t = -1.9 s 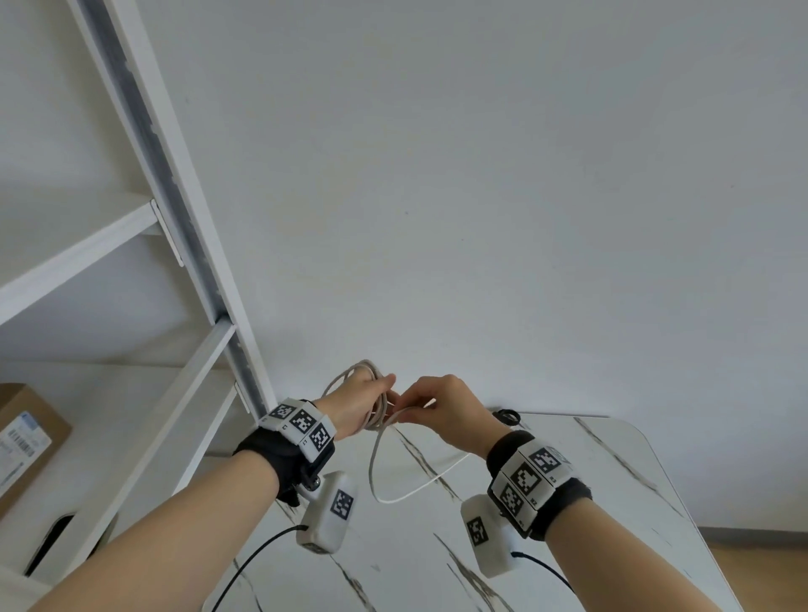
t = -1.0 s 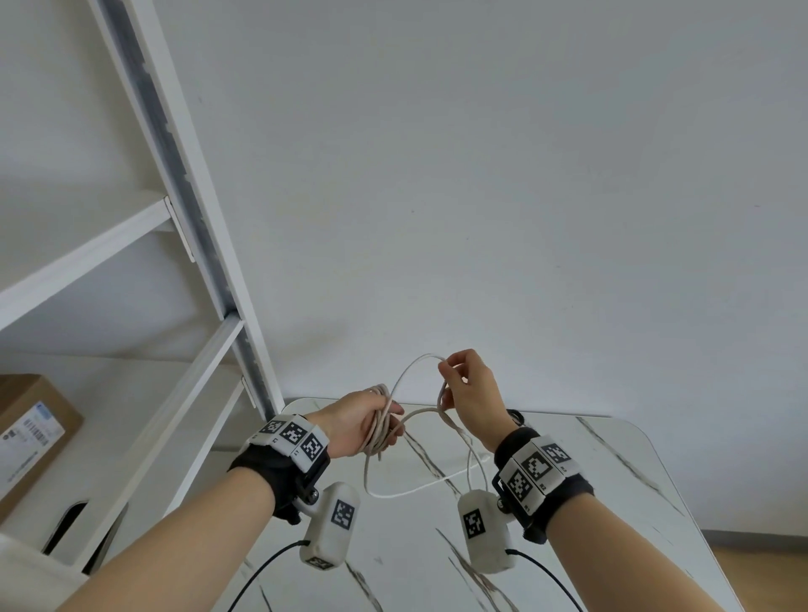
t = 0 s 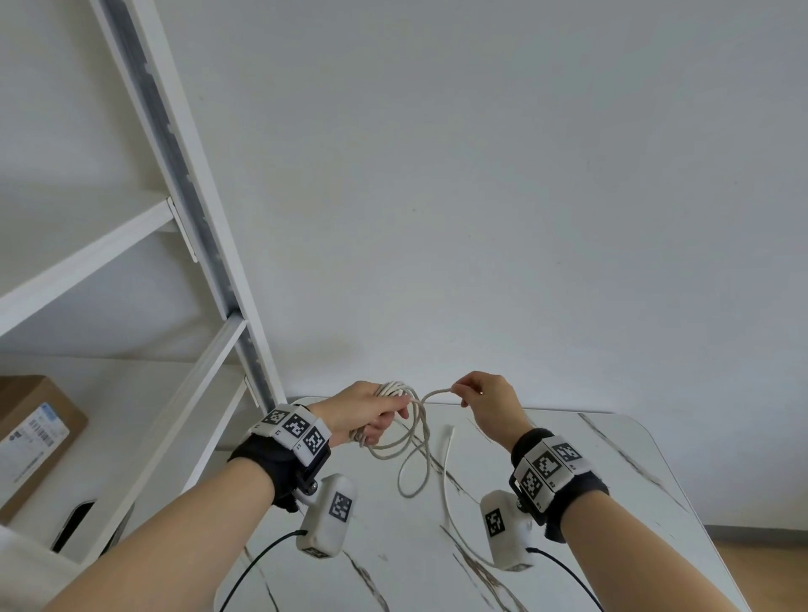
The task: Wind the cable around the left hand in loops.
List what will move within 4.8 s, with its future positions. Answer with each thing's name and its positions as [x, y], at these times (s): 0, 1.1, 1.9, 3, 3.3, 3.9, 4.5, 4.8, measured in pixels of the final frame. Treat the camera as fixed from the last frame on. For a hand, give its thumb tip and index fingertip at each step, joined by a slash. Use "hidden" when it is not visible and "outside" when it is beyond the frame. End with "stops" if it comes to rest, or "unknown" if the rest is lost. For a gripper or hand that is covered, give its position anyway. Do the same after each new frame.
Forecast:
white cable: [396, 423] [396, 436] [369, 393] [373, 365] [395, 385] [392, 351] [362, 337] [346, 326]
left hand: [409, 397]/[401, 415] [409, 409]/[393, 419] [364, 355]/[370, 384] [365, 330]/[377, 356] [387, 342]/[397, 370] [379, 309]/[372, 330] [354, 299]/[344, 303] [341, 291]/[330, 296]
right hand: [456, 385]/[452, 394] [421, 417]/[417, 410] [484, 439]/[477, 442] [475, 402]/[473, 422] [428, 409]/[418, 384] [419, 392]/[408, 401] [417, 423]/[411, 418] [420, 404]/[422, 408]

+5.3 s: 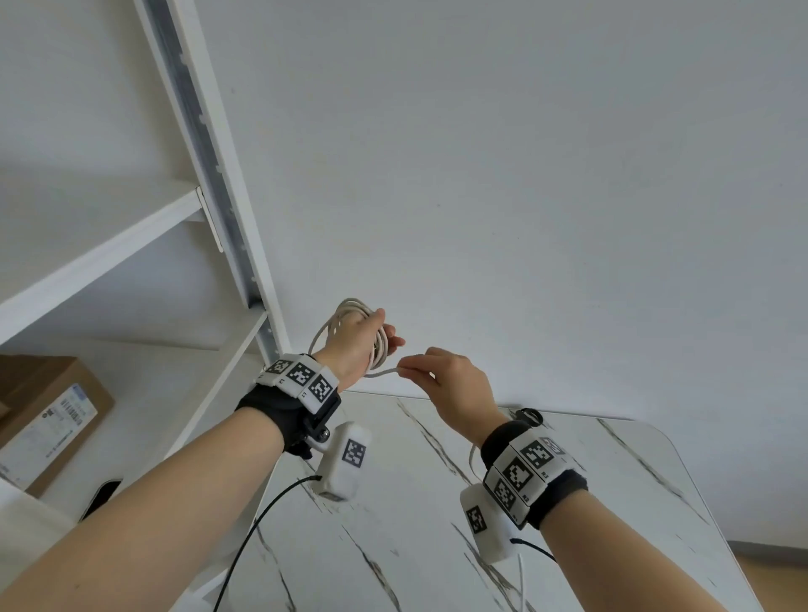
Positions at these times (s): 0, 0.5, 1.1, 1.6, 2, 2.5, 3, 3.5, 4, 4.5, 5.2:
white cable: [355, 336] [388, 397] [410, 351] [373, 324] [352, 347] [384, 398] [395, 383] [371, 340] [338, 340] [375, 405] [392, 379]
left hand: [381, 310]/[387, 327] [416, 342]/[409, 383] [396, 307]/[391, 325] [363, 290]/[368, 298] [380, 326]/[398, 353] [402, 348]/[400, 388] [395, 335]/[386, 359] [358, 289]/[366, 311] [363, 306]/[358, 324] [394, 345]/[401, 401] [388, 336]/[390, 361]
right hand: [403, 364]/[397, 364] [418, 358]/[419, 349] [428, 380]/[414, 380] [423, 408]/[419, 408] [411, 379]/[393, 381] [413, 364]/[416, 363] [434, 370]/[423, 379] [408, 419]/[399, 426] [395, 401]/[391, 406] [400, 387]/[405, 380] [439, 391]/[426, 385]

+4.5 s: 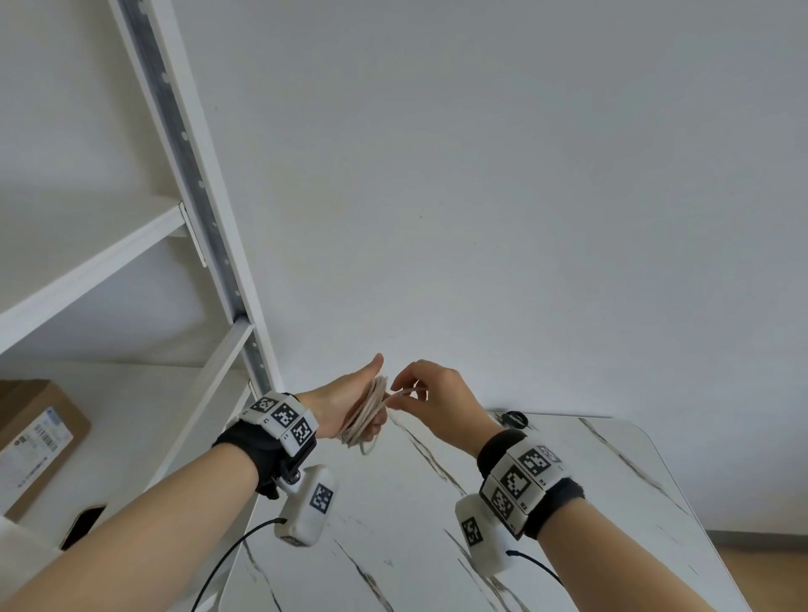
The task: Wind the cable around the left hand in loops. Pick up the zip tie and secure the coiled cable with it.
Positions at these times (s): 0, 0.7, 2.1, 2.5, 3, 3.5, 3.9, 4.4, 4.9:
white cable: [366, 414] [382, 387] [381, 398] [375, 438] [400, 471] [447, 450] [464, 438] [468, 434] [455, 432]
black cable tie strap: [513, 419] [513, 419] [513, 419] [513, 419] [513, 419] [513, 419] [507, 409] [508, 424] [488, 408]
left hand: [383, 353]/[392, 409] [377, 345]/[380, 369] [371, 372]/[373, 394] [378, 374]/[373, 420] [399, 410]/[393, 445] [445, 404]/[445, 424] [460, 406]/[459, 420] [461, 408]/[461, 420] [446, 404]/[450, 417]
right hand: [390, 395]/[395, 388] [429, 397]/[415, 392] [393, 401]/[385, 402] [380, 420]/[385, 430] [418, 407]/[409, 441] [462, 402]/[455, 423] [513, 405]/[508, 409] [512, 423]/[510, 419] [497, 410]/[495, 403]

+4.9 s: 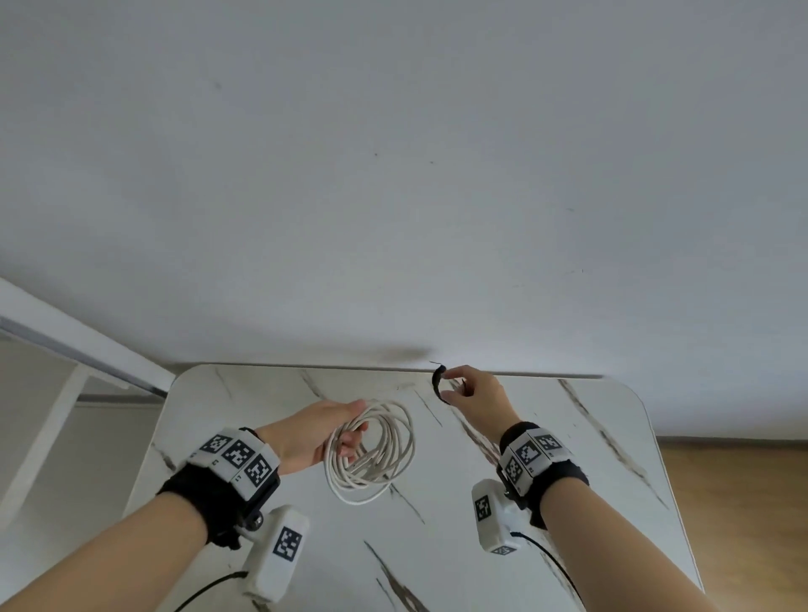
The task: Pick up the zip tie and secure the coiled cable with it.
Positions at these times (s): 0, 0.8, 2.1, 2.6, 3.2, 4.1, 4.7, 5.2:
white cable: [370, 450] [249, 474] [269, 505] [274, 513] [294, 477] [284, 498] [285, 495] [291, 456]
black cable tie strap: [437, 380] [293, 406] [291, 416] [290, 431] [309, 412] [325, 420] [308, 452] [291, 422]
left hand: [364, 402]/[364, 429] [250, 401]/[237, 447] [272, 413]/[259, 455] [283, 471]/[284, 463] [308, 448]/[293, 441] [306, 463]/[326, 439] [303, 461]/[334, 430] [304, 415]/[314, 407]
right hand: [446, 392]/[444, 381] [295, 407]/[276, 406] [277, 408]/[282, 405] [272, 419]/[275, 420] [292, 396]/[294, 382] [323, 394]/[336, 399] [334, 347]/[349, 350] [302, 403]/[297, 383]

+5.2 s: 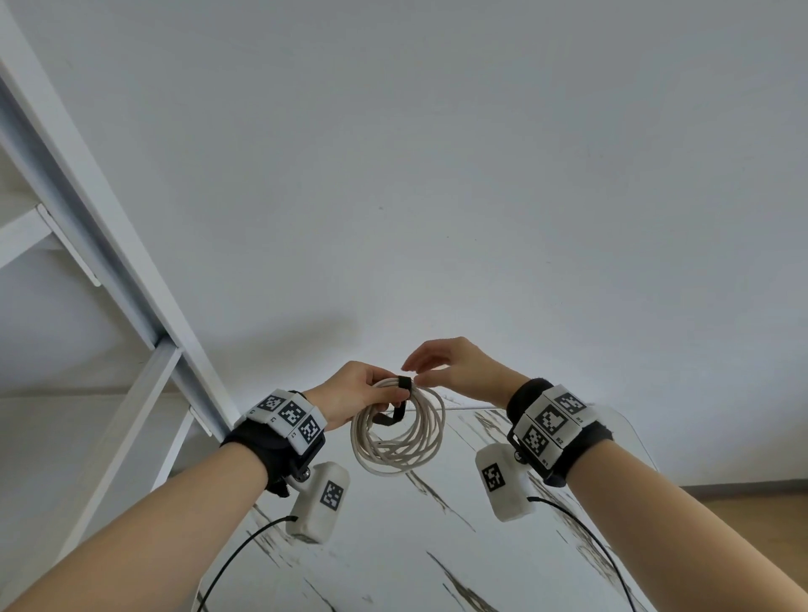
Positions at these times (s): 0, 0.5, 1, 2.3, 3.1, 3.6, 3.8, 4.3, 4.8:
white cable: [398, 427] [392, 421] [387, 413] [402, 437] [409, 449] [407, 428] [405, 431] [414, 435] [419, 441]
black cable tie strap: [400, 399] [396, 401] [392, 379] [422, 393] [426, 412] [416, 391] [413, 396] [418, 394] [424, 399]
left hand: [406, 395]/[410, 393] [397, 381]/[403, 389] [394, 377]/[400, 377] [412, 403]/[417, 399] [420, 416]/[427, 406] [411, 396]/[416, 389] [407, 397]/[411, 388] [411, 396]/[413, 394] [417, 397]/[410, 390]
right hand: [414, 378]/[406, 369] [388, 413]/[383, 389] [401, 410]/[396, 411] [431, 371]/[430, 370] [422, 393]/[422, 390] [421, 395]/[417, 383] [426, 410]/[414, 386] [411, 410]/[415, 385] [420, 406]/[425, 404]

